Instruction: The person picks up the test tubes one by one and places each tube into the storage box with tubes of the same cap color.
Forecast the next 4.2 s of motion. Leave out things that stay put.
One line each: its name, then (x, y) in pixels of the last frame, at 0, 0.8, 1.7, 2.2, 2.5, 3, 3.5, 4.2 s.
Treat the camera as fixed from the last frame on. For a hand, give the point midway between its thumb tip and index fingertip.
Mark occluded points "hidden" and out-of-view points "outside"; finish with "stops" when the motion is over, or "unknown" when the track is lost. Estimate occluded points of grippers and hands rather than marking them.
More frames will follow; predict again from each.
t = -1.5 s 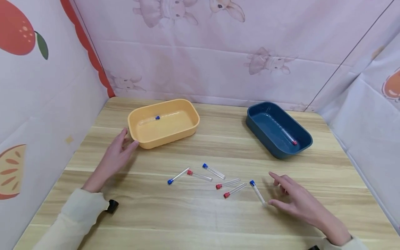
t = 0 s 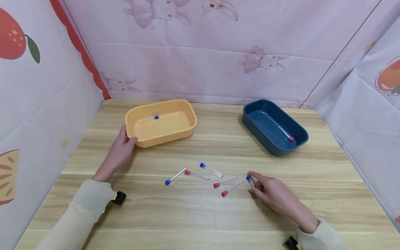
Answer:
yellow storage box: (161, 123) (162, 124) (163, 125) (165, 127) (166, 127) stops
blue-capped test tube: (252, 185) (250, 176) (250, 182) (251, 182) (251, 181) (248, 169) (229, 146) (199, 122)
right hand: (245, 181) (243, 174) (244, 182) (245, 182) (246, 181) (244, 169) (225, 148) (195, 123)

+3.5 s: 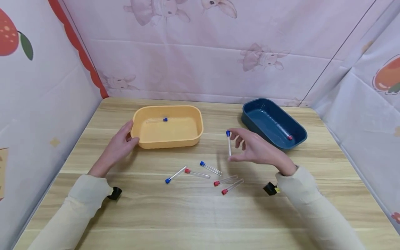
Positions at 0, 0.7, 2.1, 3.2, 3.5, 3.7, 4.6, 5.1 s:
blue-capped test tube: (229, 144) (199, 120) (165, 127) (163, 130) stops
right hand: (225, 146) (195, 122) (162, 127) (162, 128) (166, 124) (169, 121) (200, 134) (211, 148)

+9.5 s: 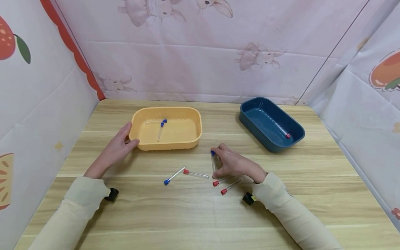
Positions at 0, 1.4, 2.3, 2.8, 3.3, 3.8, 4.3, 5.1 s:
blue-capped test tube: (214, 163) (206, 132) (184, 118) (176, 121) (170, 126) (167, 130) stops
right hand: (209, 163) (201, 133) (180, 119) (171, 121) (167, 127) (164, 129) (164, 129) (169, 121)

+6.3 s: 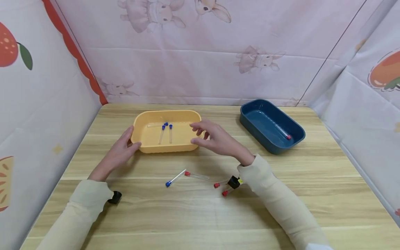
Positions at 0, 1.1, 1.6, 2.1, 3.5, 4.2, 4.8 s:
blue-capped test tube: (176, 178) (176, 178) (176, 178) (176, 178) (166, 174) (164, 175) (164, 181)
right hand: (188, 134) (183, 165) (178, 170) (174, 175) (163, 175) (156, 173) (161, 179)

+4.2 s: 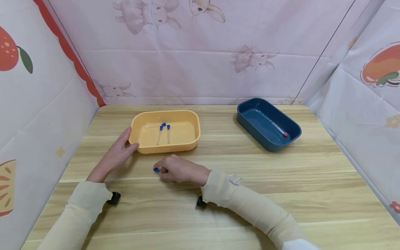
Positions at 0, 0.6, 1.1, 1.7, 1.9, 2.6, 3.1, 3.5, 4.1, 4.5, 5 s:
blue-capped test tube: (162, 175) (162, 180) (162, 179) (161, 180) (159, 180) (159, 181) (159, 179) (160, 175) (164, 155) (168, 141) (174, 131)
right hand: (154, 173) (159, 179) (159, 178) (157, 180) (156, 181) (155, 182) (157, 180) (157, 176) (162, 156) (167, 141) (171, 132)

